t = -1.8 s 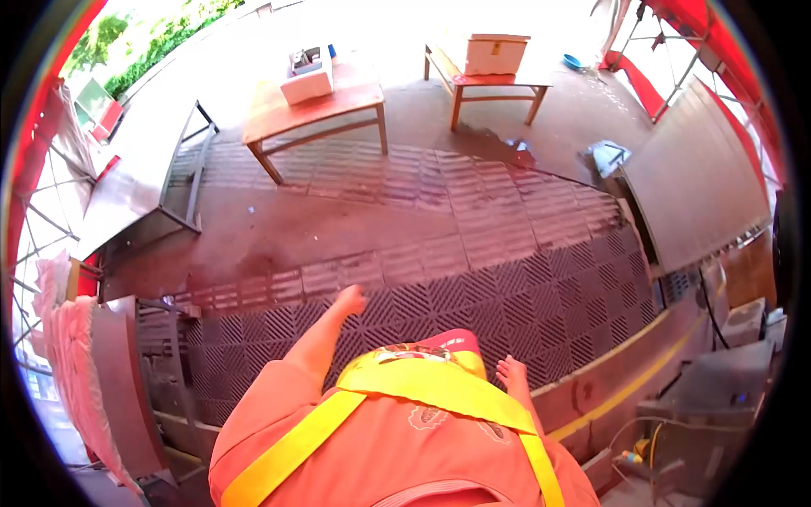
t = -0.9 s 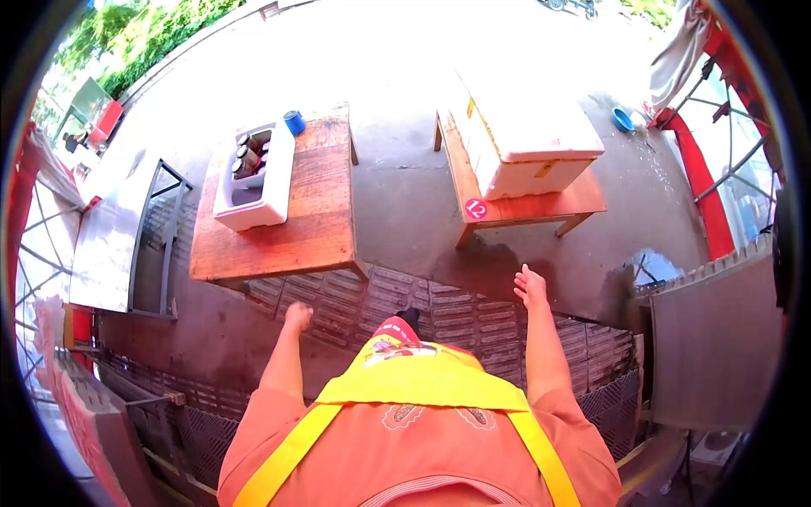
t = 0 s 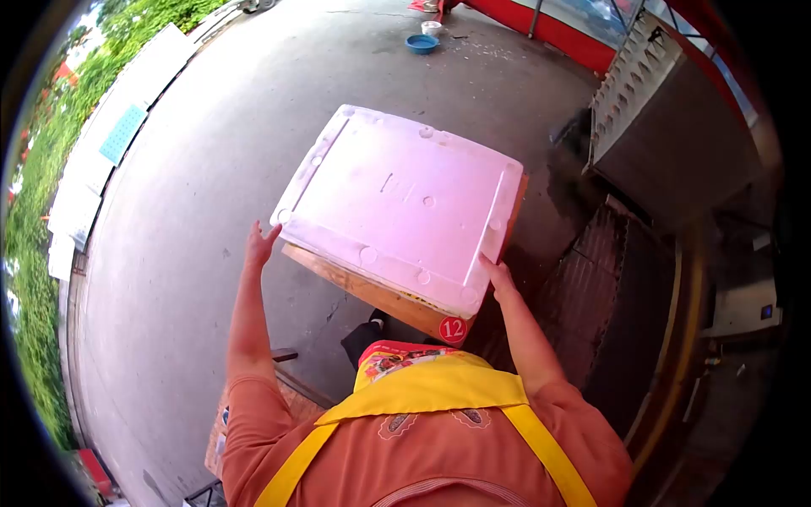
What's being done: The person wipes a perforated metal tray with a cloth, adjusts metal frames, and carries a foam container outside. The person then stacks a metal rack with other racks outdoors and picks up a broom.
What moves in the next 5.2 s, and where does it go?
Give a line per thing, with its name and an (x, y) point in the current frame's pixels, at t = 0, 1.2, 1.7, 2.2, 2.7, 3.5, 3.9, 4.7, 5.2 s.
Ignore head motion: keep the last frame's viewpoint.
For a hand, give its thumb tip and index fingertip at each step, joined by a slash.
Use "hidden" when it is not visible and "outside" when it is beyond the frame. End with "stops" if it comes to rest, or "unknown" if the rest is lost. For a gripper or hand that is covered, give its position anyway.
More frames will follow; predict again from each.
white foam box with lid: (399, 205) (465, 328) (582, 478) outside outside (672, 506) outside outside outside
left hand: (278, 227)/(258, 223) (370, 252)/(378, 243) (626, 455)/(623, 441) (666, 499)/(663, 494) (684, 489)/(682, 483) outside/(673, 505) (669, 506)/(665, 500) (674, 501)/(676, 493) outside
right hand: (482, 257)/(485, 261) (440, 495)/(446, 488) outside outside unknown

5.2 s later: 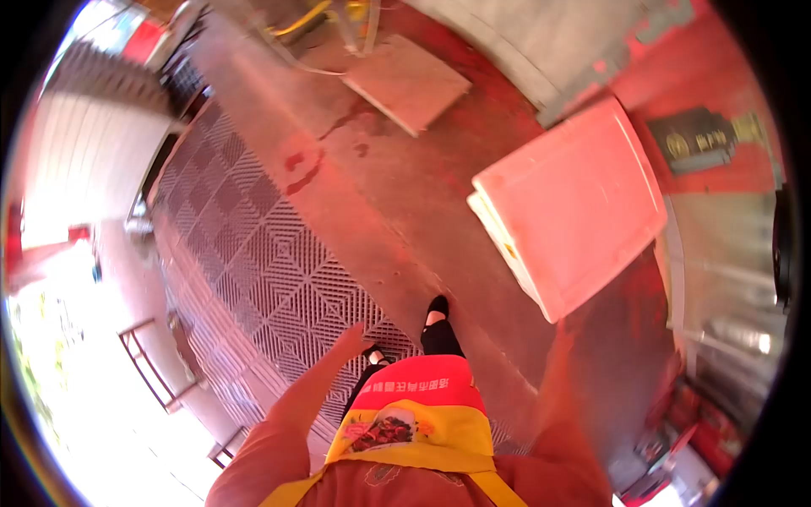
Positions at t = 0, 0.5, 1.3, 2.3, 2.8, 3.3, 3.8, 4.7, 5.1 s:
left hand: (372, 344)/(363, 325) (309, 417)/(309, 417) (281, 487)/(284, 486) unknown
right hand: (561, 317)/(574, 320) (390, 347)/(401, 348) (201, 436)/(205, 431) unknown

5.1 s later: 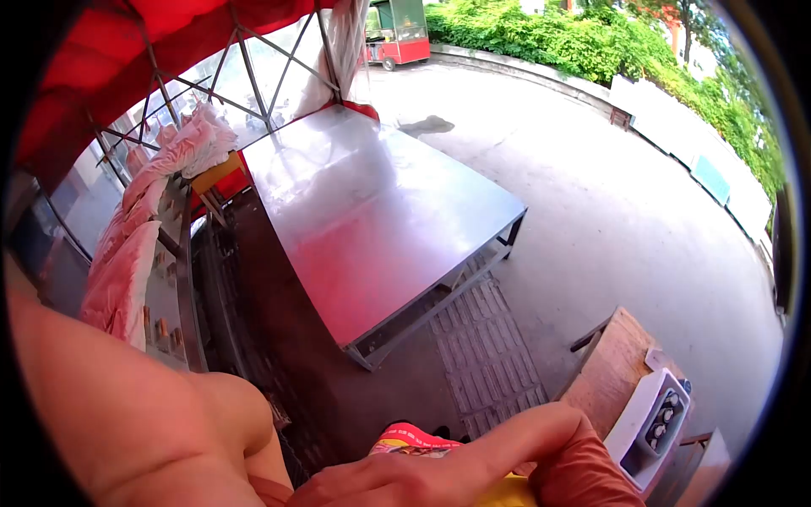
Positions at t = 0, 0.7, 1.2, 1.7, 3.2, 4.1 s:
right hand: (365, 432)/(343, 431) (577, 106)/(565, 96) (623, 195)/(617, 198) (648, 272)/(646, 273) (729, 348)/(727, 348) unknown

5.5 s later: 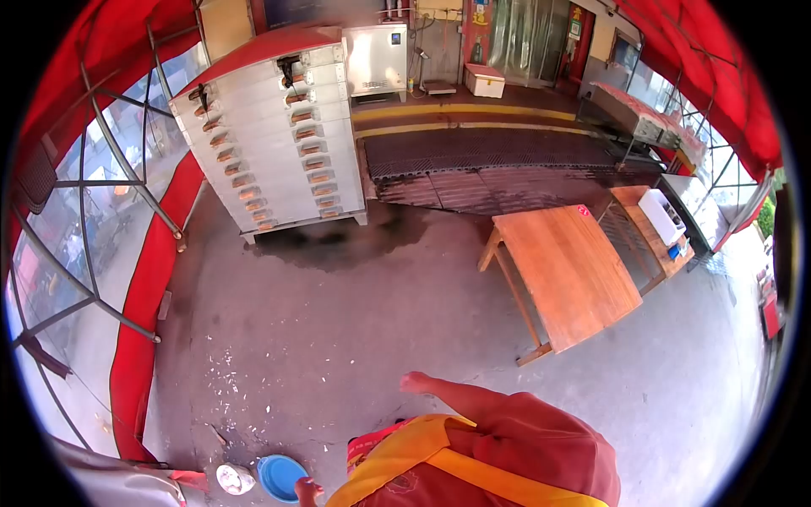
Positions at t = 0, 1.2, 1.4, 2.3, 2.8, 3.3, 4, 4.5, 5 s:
left hand: (314, 480)/(314, 473) (286, 348)/(290, 352) (311, 291)/(311, 293) (446, 126)/(444, 127) (456, 112)/(454, 113) (507, 88)/(506, 90) (529, 70)/(529, 71) (514, 72)/(513, 72) (529, 43)/(529, 43)
right hand: (403, 391)/(406, 389) (415, 295)/(419, 297) (441, 264)/(443, 268) (513, 177)/(513, 178) (515, 74)/(510, 77) (535, 41)/(531, 40) (552, 78)/(552, 80) (545, 69)/(545, 71) (541, 54)/(540, 55)

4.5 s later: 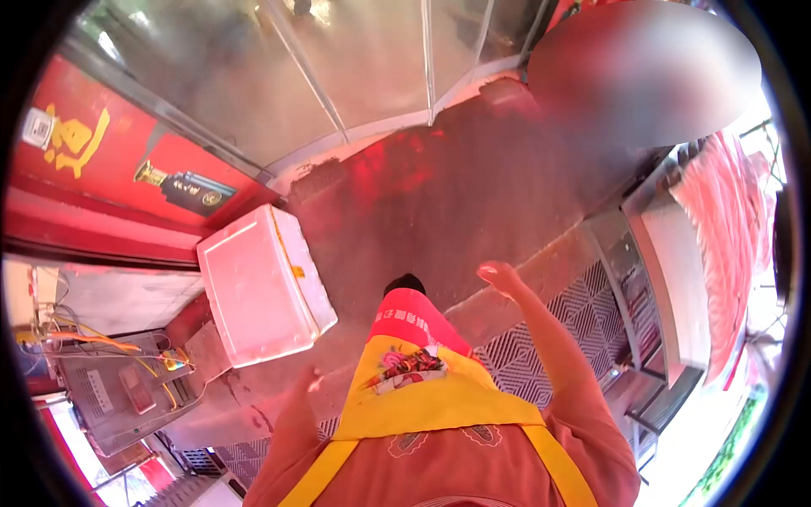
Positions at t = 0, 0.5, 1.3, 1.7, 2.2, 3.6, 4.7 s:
clear plastic door curtain strip: (365, 66) (365, 66) outside outside hidden hidden hidden
clear plastic door curtain strip: (456, 44) (456, 44) (549, 27) (579, 26) hidden hidden hidden
left hand: (321, 371)/(320, 369) (383, 7)/(385, 7) outside outside outside outside outside
right hand: (484, 273)/(484, 269) (470, 65)/(468, 71) outside outside outside outside outside

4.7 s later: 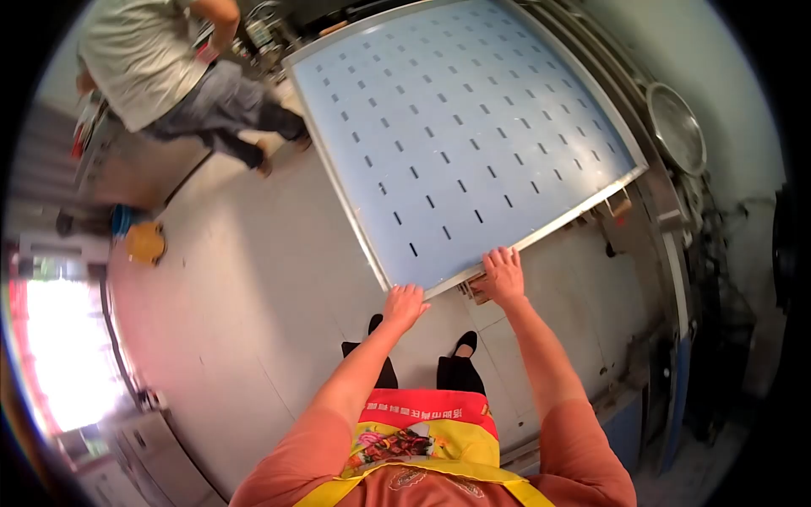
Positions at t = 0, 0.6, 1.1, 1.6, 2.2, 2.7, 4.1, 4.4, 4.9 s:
wheeled metal rack of blue perforated trays: (463, 133) (454, 128) (431, 121) (441, 126) (463, 134) (469, 152) (483, 142) (470, 157) (480, 150)
left hand: (425, 305)/(416, 295) (420, 308)/(411, 302) (404, 303)/(399, 302) (399, 301)/(390, 295) (404, 295)/(393, 283) (419, 302)/(405, 291) (576, 210)/(555, 215) (584, 209)/(576, 229) (581, 184)/(573, 224)
right hand: (477, 282)/(488, 255) (476, 271)/(470, 264) (470, 279)/(464, 261) (494, 262)/(485, 227) (494, 262)/(487, 230) (567, 232)/(562, 201) (602, 151)/(607, 145) (604, 136)/(609, 128) (581, 129)/(579, 125)

